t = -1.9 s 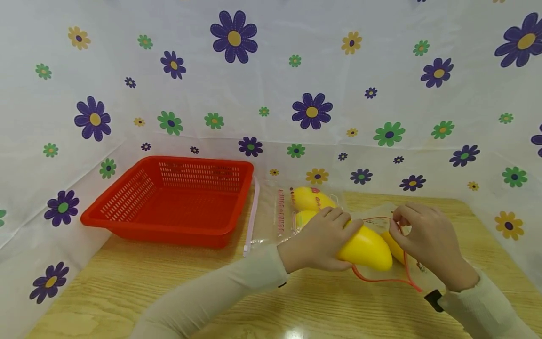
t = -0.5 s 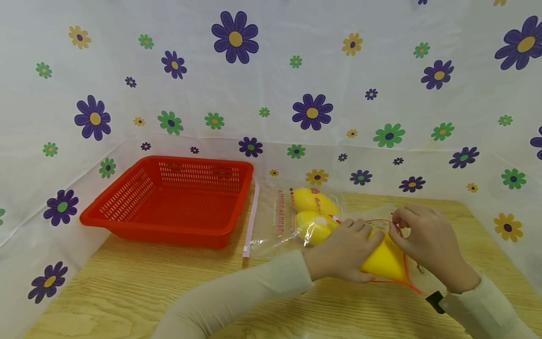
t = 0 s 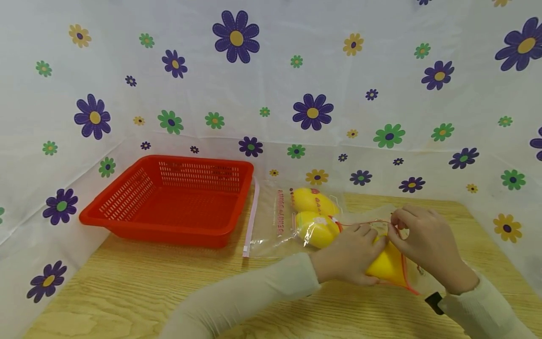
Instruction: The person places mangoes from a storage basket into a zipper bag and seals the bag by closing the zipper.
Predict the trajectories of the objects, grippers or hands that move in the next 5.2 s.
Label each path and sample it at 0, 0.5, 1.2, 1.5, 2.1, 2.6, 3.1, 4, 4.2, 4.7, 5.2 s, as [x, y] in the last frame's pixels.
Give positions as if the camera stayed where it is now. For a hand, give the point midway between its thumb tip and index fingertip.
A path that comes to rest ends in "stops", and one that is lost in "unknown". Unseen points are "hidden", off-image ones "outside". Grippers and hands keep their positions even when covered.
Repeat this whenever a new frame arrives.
yellow mango: [381, 258] [388, 261] [392, 263] [394, 264] [397, 264] [400, 266] [403, 266] [408, 265] [408, 265] [408, 265] [404, 263]
left hand: [367, 253] [375, 256] [380, 255] [382, 256] [386, 257] [386, 257] [385, 258] [390, 258] [390, 258] [389, 256] [387, 252]

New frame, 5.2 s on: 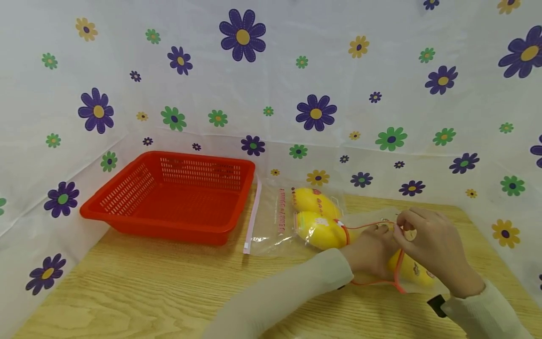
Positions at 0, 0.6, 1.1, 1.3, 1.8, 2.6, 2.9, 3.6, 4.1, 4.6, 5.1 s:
cartoon-printed clear bag with red zipper: [409, 252] [409, 254] [408, 255] [408, 255] [407, 256] [406, 260] [405, 261] stops
left hand: [387, 254] [371, 255] [346, 251] [337, 239] [323, 216] stops
right hand: [382, 225] [381, 227] [380, 229] [379, 230] [377, 232] [371, 242] [364, 248] [352, 267] [344, 272] [344, 275] [345, 258]

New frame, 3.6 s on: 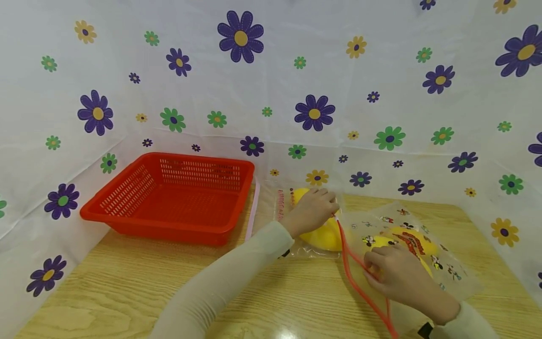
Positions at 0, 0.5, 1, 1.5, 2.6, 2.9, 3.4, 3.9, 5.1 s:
left hand: [322, 209] [324, 209] [325, 208] [325, 212] [326, 229] [326, 230] [326, 230] [326, 228] [322, 226]
right hand: [352, 266] [343, 272] [344, 274] [344, 258] [331, 235] [330, 235] [329, 235] [332, 236] [335, 241]

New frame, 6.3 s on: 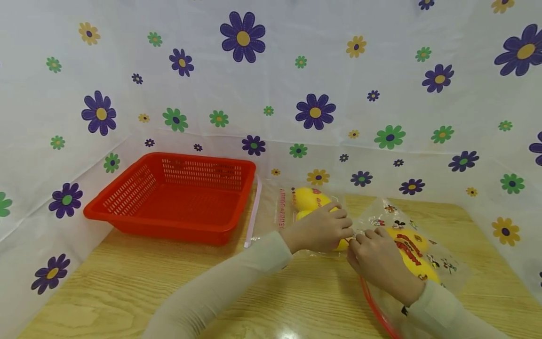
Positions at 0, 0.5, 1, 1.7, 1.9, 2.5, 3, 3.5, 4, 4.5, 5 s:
left hand: [331, 229] [331, 228] [330, 218] [326, 209] [325, 208] [322, 209] [327, 212] [338, 222] [338, 221] [336, 218] [333, 215]
right hand: [341, 243] [342, 244] [348, 244] [351, 251] [351, 252] [355, 256] [356, 251] [353, 249] [351, 250] [351, 252] [351, 258]

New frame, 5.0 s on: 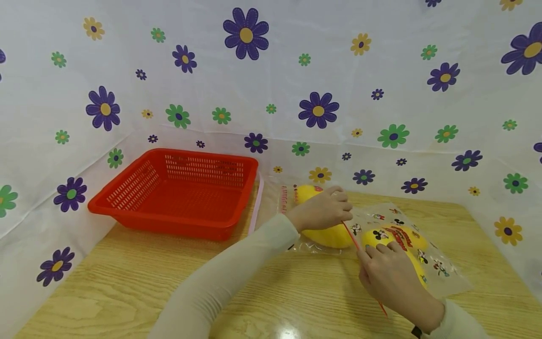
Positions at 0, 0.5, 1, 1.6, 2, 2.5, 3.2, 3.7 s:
left hand: [334, 214] [331, 211] [329, 208] [327, 205] [326, 205] [325, 205] [329, 210] [326, 217]
right hand: [350, 257] [349, 260] [349, 266] [347, 272] [346, 273] [344, 275] [344, 274] [338, 274]

